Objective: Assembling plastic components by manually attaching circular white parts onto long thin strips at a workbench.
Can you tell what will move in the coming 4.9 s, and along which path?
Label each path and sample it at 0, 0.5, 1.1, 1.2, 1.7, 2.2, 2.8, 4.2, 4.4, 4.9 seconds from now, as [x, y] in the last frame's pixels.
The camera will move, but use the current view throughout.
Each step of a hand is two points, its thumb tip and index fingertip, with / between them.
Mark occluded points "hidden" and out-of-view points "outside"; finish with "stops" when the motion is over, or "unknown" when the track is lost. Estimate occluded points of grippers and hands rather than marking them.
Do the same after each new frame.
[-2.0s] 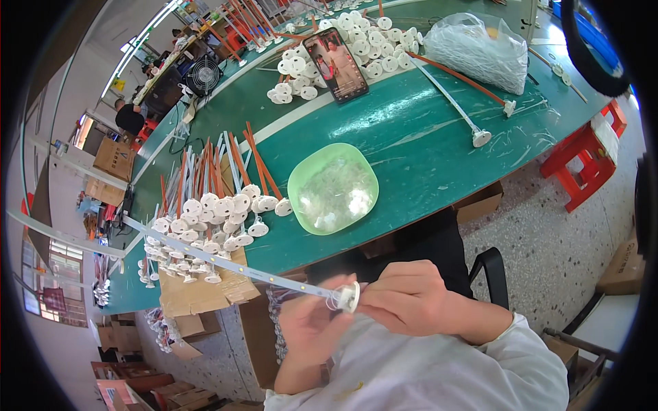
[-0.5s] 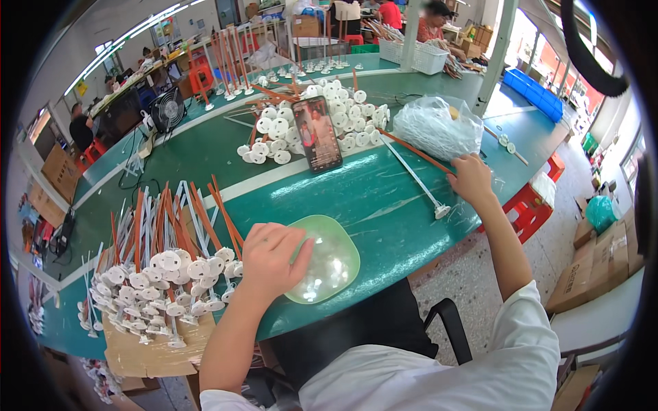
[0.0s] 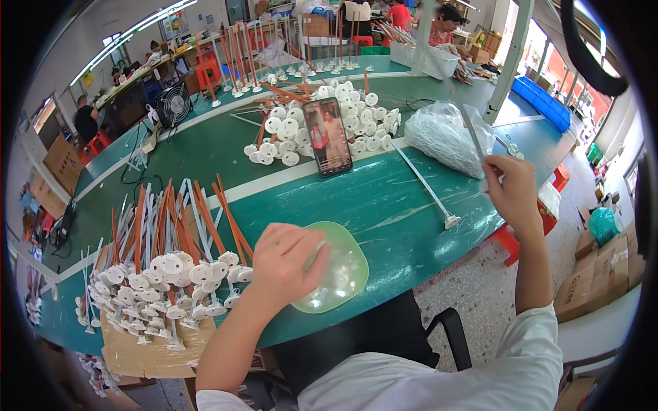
orange-backed LED strip with round white base: [477, 146] [281, 127] [259, 189] [261, 188] [250, 183] [220, 261] [228, 261] [229, 261] [227, 259] [220, 262]
left hand: [329, 245]/[329, 235] [323, 250]/[326, 218] [301, 252]/[307, 229] [301, 251]/[307, 233] [300, 258]/[300, 230] [288, 253]/[265, 211] [299, 257]/[278, 217] [307, 269]/[297, 230] [306, 267]/[296, 229] [300, 265]/[285, 224]
right hand: [493, 173]/[492, 172] [313, 197]/[307, 198] [314, 241]/[312, 231] [314, 242]/[312, 232] [314, 241]/[309, 230] [315, 276]/[306, 263] [325, 284]/[319, 282] [312, 250]/[318, 246] [309, 243]/[316, 237] [311, 239]/[315, 233]

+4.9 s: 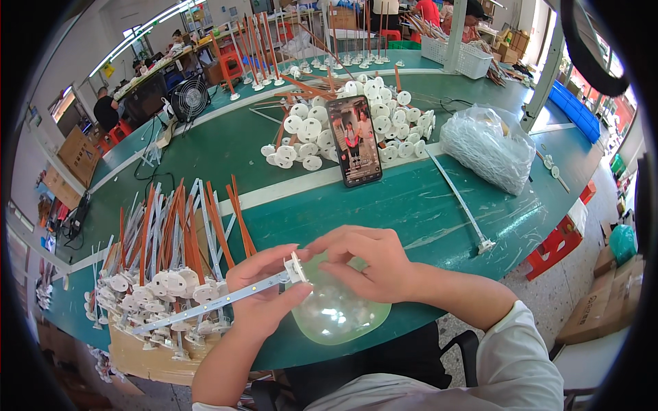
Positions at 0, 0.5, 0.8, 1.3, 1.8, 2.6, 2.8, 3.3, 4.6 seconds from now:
orange-backed LED strip with round white base: [220, 302] [228, 305] [235, 320] [226, 306] [226, 300] [236, 298] [237, 298] [238, 295] [236, 279]
left hand: [314, 293]/[300, 247] [318, 304]/[309, 256] [334, 303]/[331, 263] [322, 289]/[311, 248] [318, 291]/[306, 247] [307, 303]/[291, 249] [310, 308]/[298, 253] [307, 303]/[293, 247] [312, 304]/[300, 254]
right hand: [329, 265]/[334, 259] [330, 266]/[333, 251] [332, 278]/[341, 245] [331, 259]/[330, 246] [334, 264]/[328, 260] [341, 271]/[338, 270] [336, 277]/[335, 276] [332, 286]/[330, 281] [330, 284]/[329, 278]

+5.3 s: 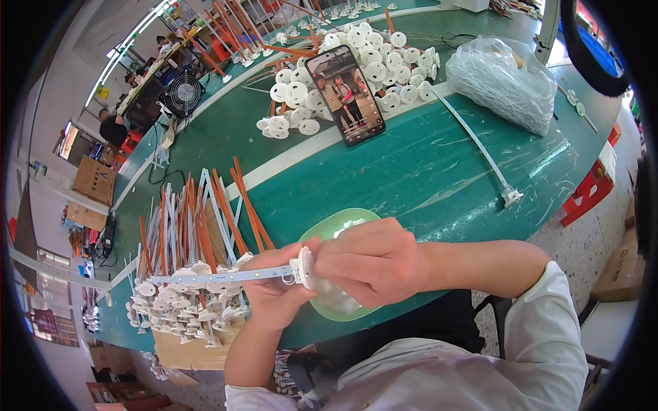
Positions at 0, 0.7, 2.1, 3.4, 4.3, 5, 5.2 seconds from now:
orange-backed LED strip with round white base: [234, 276] [233, 276] [238, 294] outside outside outside outside
left hand: [316, 295]/[293, 243] [313, 292]/[292, 242] [321, 315]/[287, 266] outside outside outside outside
right hand: [335, 269]/[325, 265] [338, 270]/[325, 265] [336, 277]/[323, 278] outside outside outside outside

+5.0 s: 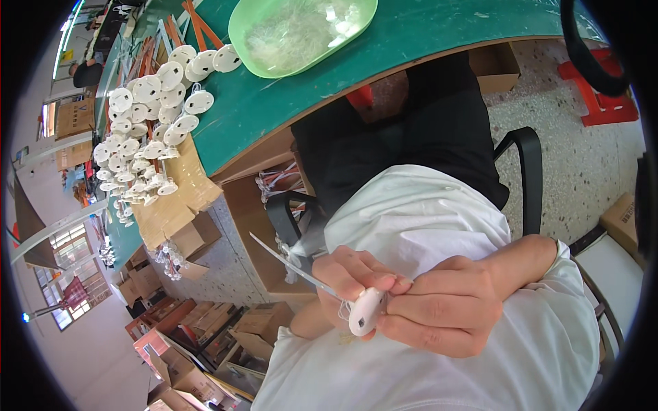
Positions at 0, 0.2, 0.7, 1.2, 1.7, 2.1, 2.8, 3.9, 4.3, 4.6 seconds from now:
orange-backed LED strip with round white base: [308, 277] [314, 278] [313, 277] [315, 280] [314, 279] [315, 276] [317, 270] [87, 175] hidden hidden
left hand: [363, 342]/[346, 299] [369, 344]/[352, 301] [373, 341]/[360, 301] [377, 340]/[365, 297] [376, 336]/[362, 288] [378, 331]/[362, 281] [372, 297]/[358, 238] [112, 173]/[108, 181] [108, 147]/[98, 154] [138, 61]/[129, 51]
right hand: [387, 307]/[385, 315] [391, 305]/[389, 316] [393, 305]/[391, 313] [391, 302]/[393, 306] [393, 299]/[394, 302] [400, 289]/[401, 290] [403, 256]/[396, 253] [429, 190]/[430, 188] [521, 91]/[527, 87] outside

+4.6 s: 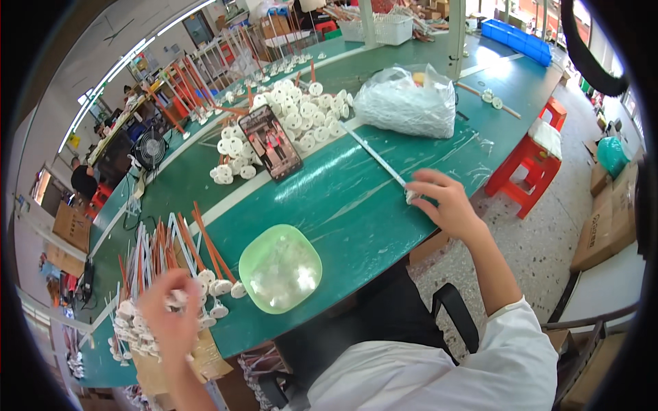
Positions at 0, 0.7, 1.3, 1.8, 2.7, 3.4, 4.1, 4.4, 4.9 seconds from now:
LED strip with round white base: [378, 159] [204, 188] [205, 193] [191, 209] [203, 293] [220, 278] [220, 275] [225, 280] [225, 279]
left hand: [189, 286]/[182, 276] [246, 241]/[251, 222] [244, 247]/[256, 226] [220, 232]/[232, 221] [258, 247]/[244, 224] [268, 235]/[250, 215] [270, 233]/[252, 218] [269, 237]/[252, 219] [272, 238]/[253, 220]
right hand: [422, 199]/[417, 188] [258, 242]/[237, 228] [261, 242]/[241, 232] [289, 293]/[272, 273] [301, 286]/[295, 279] [292, 265]/[288, 265] [290, 263]/[285, 263] [285, 262]/[278, 262] [287, 262]/[279, 262]

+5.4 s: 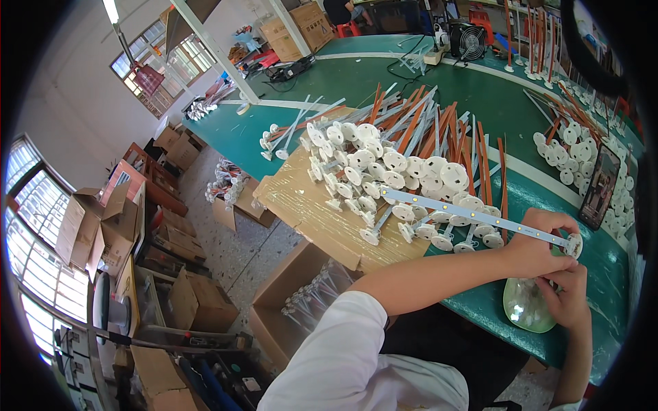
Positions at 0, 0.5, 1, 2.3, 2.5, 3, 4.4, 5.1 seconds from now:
LED strip with round white base: [485, 218] [485, 217] [484, 218] [524, 219] [533, 220] [549, 215] [564, 212] [551, 298]
left hand: [569, 264]/[573, 236] [571, 262]/[574, 232] [573, 260]/[574, 231] [548, 276]/[563, 228] [544, 271]/[555, 218] [541, 270]/[553, 217] [552, 312]/[572, 272] [494, 406]/[525, 394]
right hand: [546, 279]/[543, 272] [552, 274]/[554, 271] [557, 270]/[558, 266] [574, 264]/[581, 261] [573, 268]/[581, 263] [566, 273]/[573, 265] [570, 312]/[579, 310] [506, 405]/[516, 407]

